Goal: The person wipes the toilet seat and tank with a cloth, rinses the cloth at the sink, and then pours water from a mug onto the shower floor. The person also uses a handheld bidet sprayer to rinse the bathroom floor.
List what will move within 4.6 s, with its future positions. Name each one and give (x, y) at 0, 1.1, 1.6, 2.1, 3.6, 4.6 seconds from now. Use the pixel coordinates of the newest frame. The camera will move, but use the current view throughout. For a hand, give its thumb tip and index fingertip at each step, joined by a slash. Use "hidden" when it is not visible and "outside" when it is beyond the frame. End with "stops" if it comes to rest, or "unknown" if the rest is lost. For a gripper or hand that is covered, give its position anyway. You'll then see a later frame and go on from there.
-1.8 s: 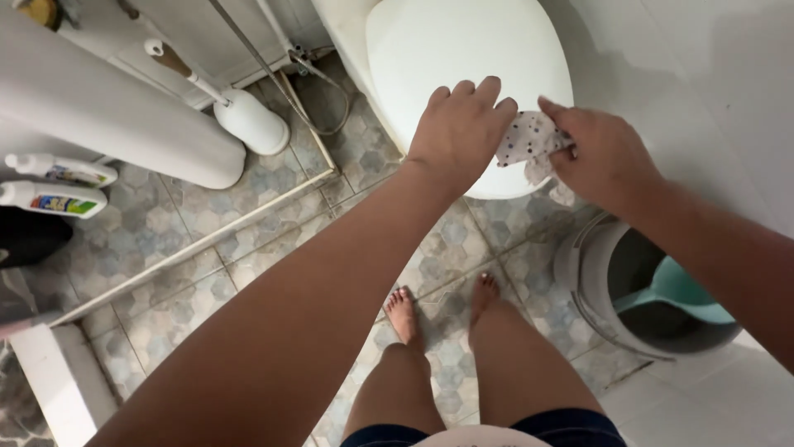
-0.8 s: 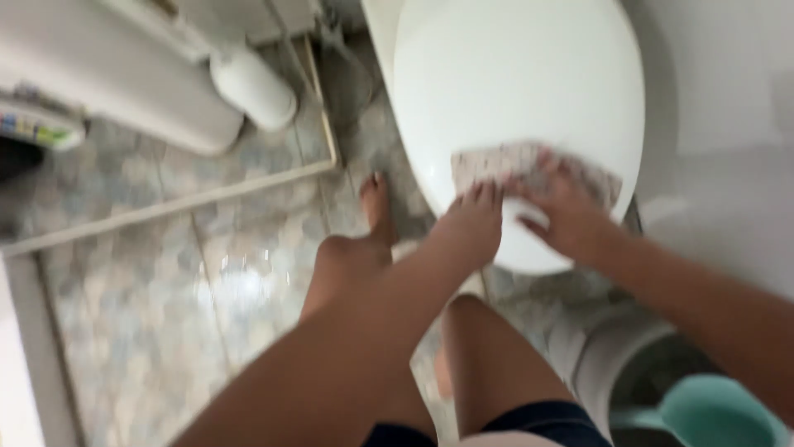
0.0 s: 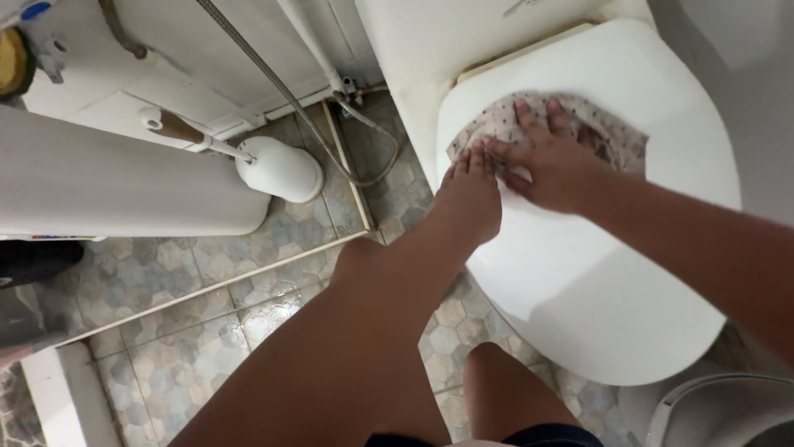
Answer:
pale polka-dot cloth: (546, 128) (619, 306) (623, 202) (597, 90) (655, 154) (644, 152)
left hand: (490, 202)/(485, 158) (542, 385)/(552, 337) (544, 266)/(561, 219) (560, 119)/(574, 117) (583, 210)/(603, 168) (554, 211)/(575, 169)
right hand: (502, 178)/(486, 144) (590, 378)/(563, 334) (588, 252)/(568, 211) (600, 82)/(588, 95) (630, 206)/(619, 161) (588, 213)/(585, 167)

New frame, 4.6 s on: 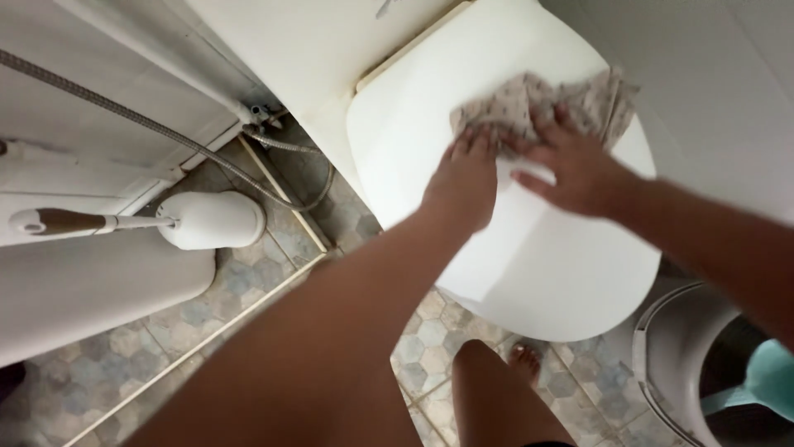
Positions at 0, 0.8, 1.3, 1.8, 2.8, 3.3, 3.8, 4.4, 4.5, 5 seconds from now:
pale polka-dot cloth: (543, 109) (513, 123) (473, 63) (524, 186) (432, 178) (356, 75) (336, 133) (471, 178) (552, 200) (711, 181)
left hand: (483, 185)/(491, 140) (451, 197)/(461, 151) (417, 154)/(428, 92) (467, 283)/(469, 232) (427, 282)/(401, 232) (350, 187)/(339, 140) (349, 228)/(346, 171) (448, 291)/(458, 206) (489, 300)/(499, 212) (592, 319)/(600, 230)
right hand: (511, 181)/(498, 137) (483, 183)/(466, 145) (445, 129)/(434, 85) (503, 264)/(477, 228) (439, 245)/(409, 227) (345, 154)/(330, 121) (340, 147)/(337, 161) (501, 180)/(468, 160) (583, 189)/(537, 176) (785, 155)/(717, 133)

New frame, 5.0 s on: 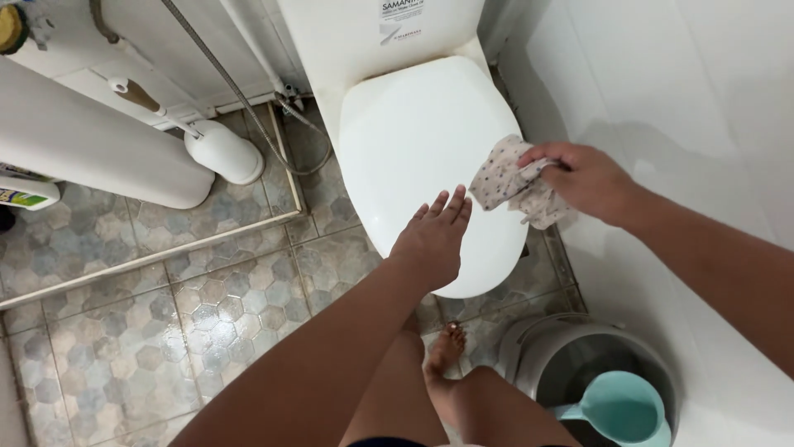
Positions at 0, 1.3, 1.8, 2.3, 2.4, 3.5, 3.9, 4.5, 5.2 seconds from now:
pale polka-dot cloth: (519, 181) (506, 74) (487, 68) (471, 63) (466, 61) (465, 68) (479, 74) (532, 164) (522, 217)
left hand: (444, 251)/(467, 205) (454, 175)/(446, 148) (461, 191)/(443, 151) (457, 184)/(443, 157) (442, 199)/(444, 162) (446, 206)/(446, 170) (449, 207)/(444, 166) (446, 184)/(444, 155) (511, 209)/(538, 144)
right hand: (548, 172)/(527, 157) (525, 65)/(542, 69) unknown

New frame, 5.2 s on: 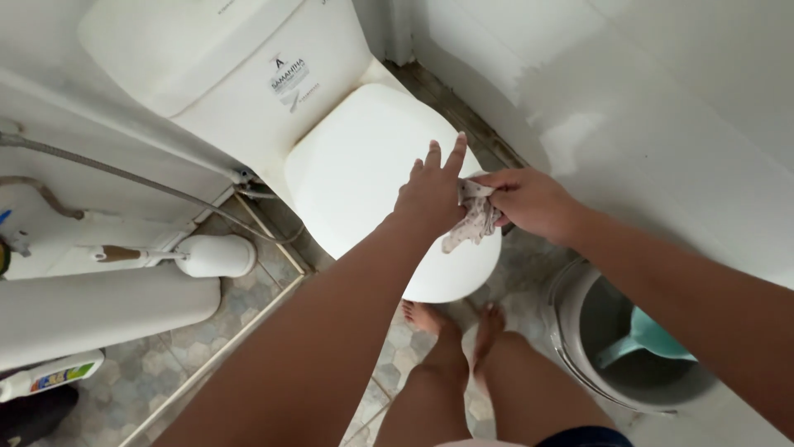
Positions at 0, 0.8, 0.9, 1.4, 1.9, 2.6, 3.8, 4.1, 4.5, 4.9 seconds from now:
pale polka-dot cloth: (474, 214) (616, 306) (663, 340) outside outside outside outside outside outside outside
left hand: (463, 209)/(458, 142) (614, 311)/(597, 265) (655, 340)/(641, 300) outside outside outside outside outside outside outside
right hand: (494, 192)/(480, 175) (629, 319)/(623, 275) (668, 340)/(667, 298) outside outside outside outside outside outside outside

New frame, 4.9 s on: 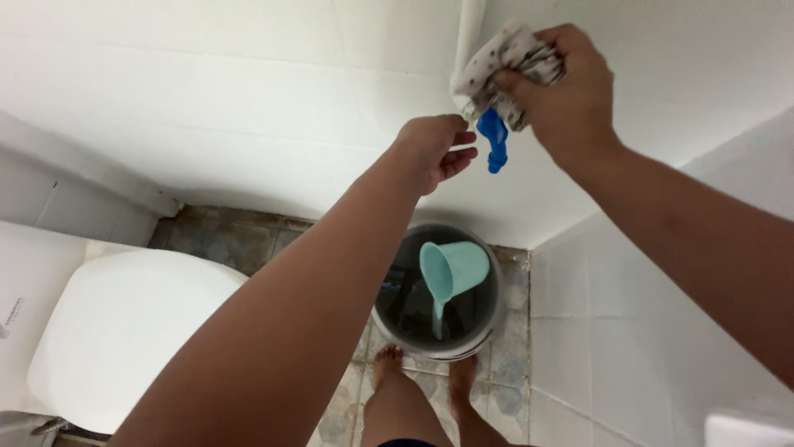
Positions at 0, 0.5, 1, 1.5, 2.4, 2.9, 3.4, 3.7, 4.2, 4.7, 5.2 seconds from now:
pale polka-dot cloth: (505, 75) (474, 127) (250, 345) outside hidden outside outside outside outside outside outside
left hand: (464, 120)/(466, 125) (433, 163)/(440, 164) (233, 366)/(250, 350) outside unknown
right hand: (499, 76)/(532, 50) (461, 144)/(486, 106) (218, 397)/(238, 331) outside unknown

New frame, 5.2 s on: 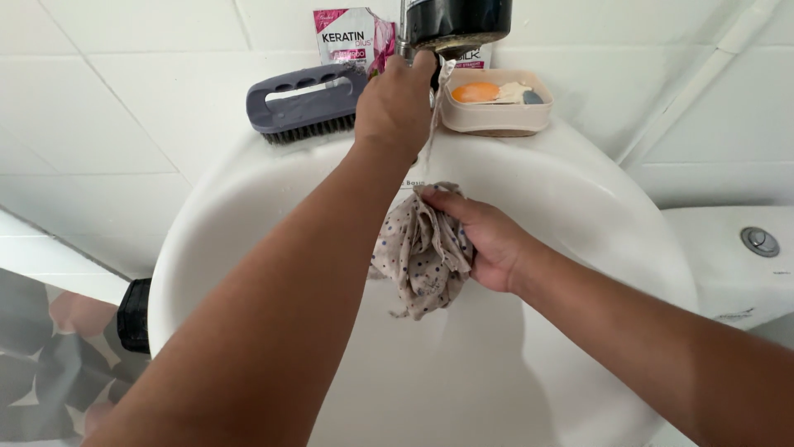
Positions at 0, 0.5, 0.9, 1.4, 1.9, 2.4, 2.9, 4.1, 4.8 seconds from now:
pale polka-dot cloth: (422, 251) (429, 237) (454, 250) (468, 250) (475, 255) (460, 251) (480, 259) (446, 247) (437, 259)
left hand: (406, 100)/(420, 78) (446, 109)/(410, 70) (449, 174)/(444, 212) (442, 248)/(446, 224) (464, 210)/(433, 212) (447, 180)/(447, 193) (497, 237)/(475, 217) (441, 124)/(411, 105) (435, 121)/(428, 77)
right hand: (422, 189)/(410, 206) (448, 198)/(433, 191) (446, 182)/(430, 197) (458, 164)/(461, 198) (458, 190)/(432, 234) (463, 210)/(423, 244) (469, 195)/(455, 234) (452, 222)/(438, 232) (443, 221)/(424, 247)

